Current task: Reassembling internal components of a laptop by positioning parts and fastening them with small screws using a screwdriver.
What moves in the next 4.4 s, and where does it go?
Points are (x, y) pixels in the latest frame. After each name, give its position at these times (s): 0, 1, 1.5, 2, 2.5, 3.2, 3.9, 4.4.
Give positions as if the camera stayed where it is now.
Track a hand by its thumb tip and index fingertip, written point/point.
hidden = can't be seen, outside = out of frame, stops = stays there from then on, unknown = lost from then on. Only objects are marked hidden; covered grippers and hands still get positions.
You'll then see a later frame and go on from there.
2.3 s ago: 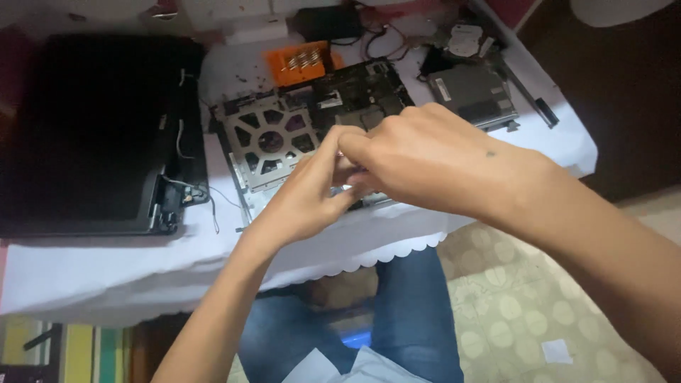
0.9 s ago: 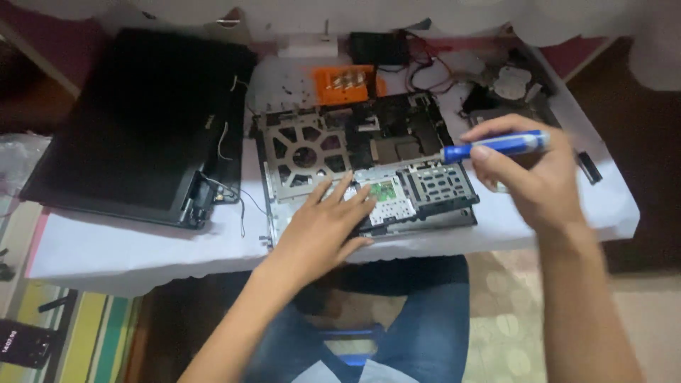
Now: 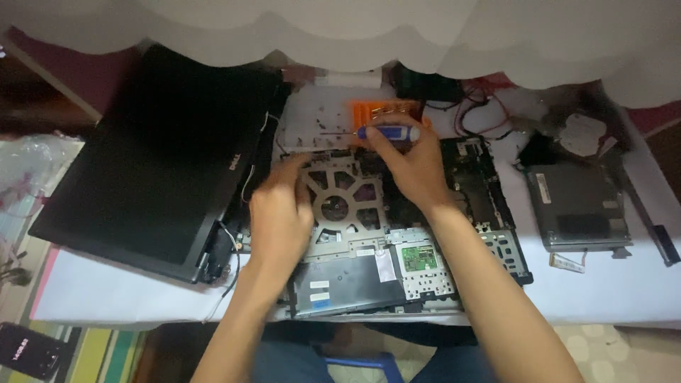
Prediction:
blue and white screwdriver: (372, 133) (383, 127) (378, 127) (363, 135) (359, 136) (369, 131) (399, 118) (421, 123)
tiny dark screw: hidden hidden hidden hidden (318, 124) (315, 125) (331, 116) (331, 115)
left hand: (298, 188)/(308, 163) (301, 120)/(309, 106) (290, 123)/(298, 100) (282, 122)/(282, 95) (279, 119)/(285, 93) (308, 123)/(309, 111) (308, 113)/(308, 102) (321, 118)/(320, 100)
right hand: (369, 129)/(369, 123) (384, 122)/(379, 126) (372, 126)/(372, 117) (361, 140)/(361, 129) (355, 143)/(357, 129) (374, 130)/(370, 123) (420, 112)/(406, 115) (459, 112)/(432, 110)

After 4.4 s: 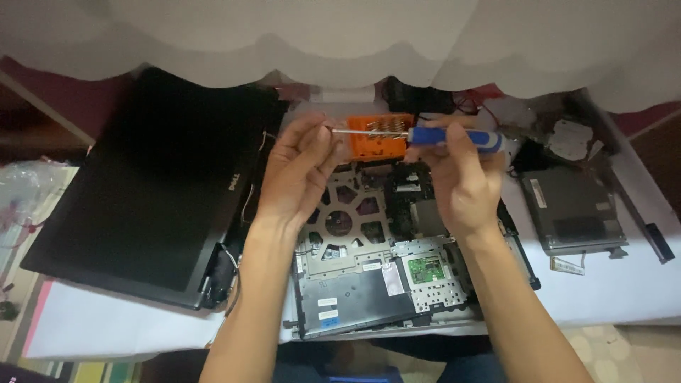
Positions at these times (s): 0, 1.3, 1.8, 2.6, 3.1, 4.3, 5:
blue and white screwdriver: (421, 136) (524, 208) (535, 281) (513, 283) (502, 288) (495, 313) (507, 301)
tiny dark screw: (331, 131) (434, 225) hidden hidden hidden hidden hidden
left hand: (322, 134)/(320, 117) (427, 232)/(437, 208) (495, 310)/(498, 299) (476, 306)/(473, 303) (517, 337)/(505, 268) (516, 330)/(517, 282) (516, 332)/(508, 287)
right hand: (459, 124)/(432, 122) (549, 192)/(516, 199) (514, 291)/(519, 304) (489, 291)/(516, 312) (483, 290)/(530, 266) (478, 297)/(537, 290) (514, 313)/(510, 289)

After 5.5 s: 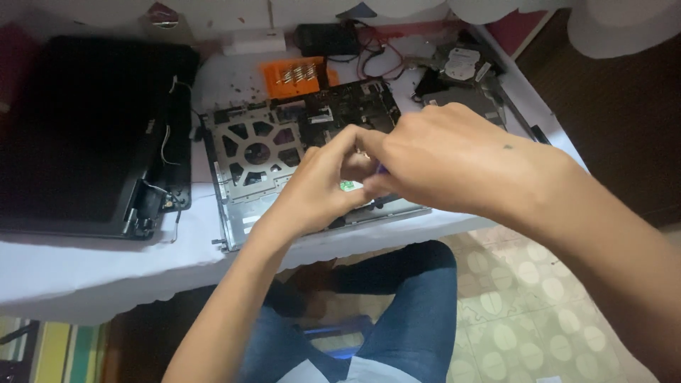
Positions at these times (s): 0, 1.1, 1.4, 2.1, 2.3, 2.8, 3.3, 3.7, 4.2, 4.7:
blue and white screwdriver: (381, 170) (384, 175) (385, 128) (276, 74) (274, 80) (277, 72) (295, 63) (297, 62) stops
tiny dark screw: hidden hidden hidden hidden hidden (229, 77) (237, 70) (237, 68) (238, 63) (237, 61)
left hand: (388, 191)/(383, 157) (345, 221)/(335, 169) (345, 219)/(337, 168) (225, 79)/(230, 68) (194, 43)/(196, 34) (218, 63)/(221, 53) (235, 71)/(237, 65) (231, 66)/(236, 62) (233, 60)/(237, 58) (232, 59)/(235, 56)
right hand: (374, 181)/(377, 152) (379, 192)/(381, 163) (380, 135)/(390, 120) (271, 67)/(277, 64) (270, 77)/(275, 71) (276, 67)/(283, 66) (302, 47)/(303, 53) (307, 46)/(304, 53) (307, 43)/(307, 52) (309, 41)/(306, 52)

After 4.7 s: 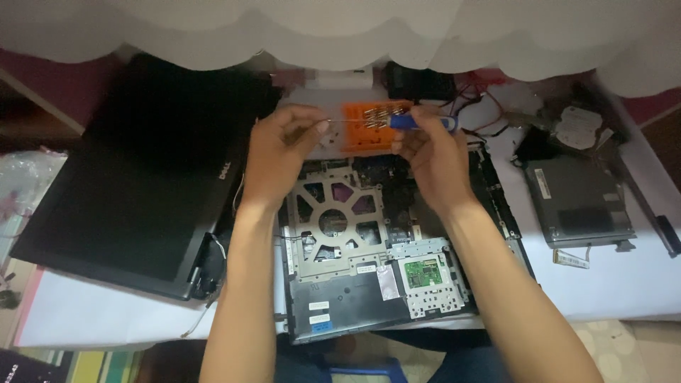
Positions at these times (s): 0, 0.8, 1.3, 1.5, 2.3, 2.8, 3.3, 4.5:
blue and white screwdriver: (400, 122) (394, 137) (475, 155) (477, 161) (459, 160) (489, 202) (512, 260) (442, 245)
tiny dark screw: (329, 121) (335, 153) (384, 158) (387, 163) (392, 177) (393, 206) (399, 249) hidden
left hand: (324, 120)/(326, 114) (376, 152)/(376, 143) (373, 162)/(383, 158) (379, 164)/(389, 159) (388, 181)/(392, 175) (388, 216)/(390, 206) (394, 263)/(402, 247) (413, 267)/(418, 257)
right hand: (416, 106)/(409, 117) (400, 119)/(400, 120) (502, 141)/(495, 144) (500, 144)/(495, 150) (452, 151)/(461, 157) (486, 185)/(488, 192) (512, 244)/(511, 248) (408, 252)/(453, 265)

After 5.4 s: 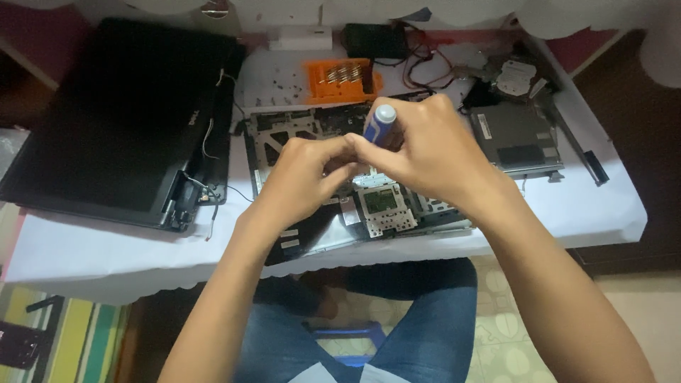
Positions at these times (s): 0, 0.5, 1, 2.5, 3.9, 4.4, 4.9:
blue and white screwdriver: (376, 132) (389, 130) (406, 127) (423, 122) (376, 132) (366, 143) (356, 144)
tiny dark screw: hidden (351, 178) (351, 172) (356, 164) (361, 168) hidden hidden
left hand: (363, 171)/(368, 163) (349, 184)/(356, 172) (346, 178)/(351, 163) (355, 173)/(353, 157) (360, 175)/(366, 164) (354, 180)/(364, 170) (359, 170)/(366, 105)
right hand: (350, 140)/(384, 149) (362, 127)/(385, 141) (388, 113)/(399, 124) (413, 101)/(421, 113) (351, 135)/(375, 148) (363, 148)/(372, 123) (358, 144)/(361, 119)

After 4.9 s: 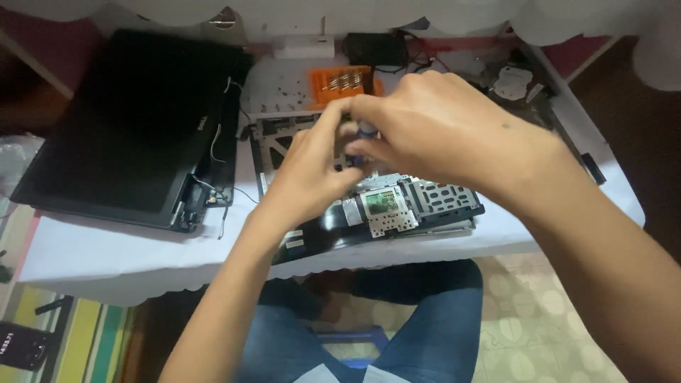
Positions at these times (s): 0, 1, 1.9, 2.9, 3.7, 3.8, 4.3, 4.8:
blue and white screwdriver: (361, 145) (359, 143) (364, 168) (365, 158) (364, 151) (361, 149) (365, 168) (360, 162)
left hand: (364, 170)/(370, 108) (373, 176)/(364, 116) (374, 176)/(368, 136) (353, 218)/(352, 175) (373, 170)/(355, 123) (381, 176)/(359, 126) (354, 209)/(345, 147) (360, 216)/(346, 167)
right hand: (362, 144)/(366, 122) (343, 146)/(388, 148) (357, 150)/(391, 157) (373, 155)/(376, 155) (380, 156)/(390, 139) (343, 166)/(392, 149) (367, 165)/(377, 142) (368, 173)/(372, 148)

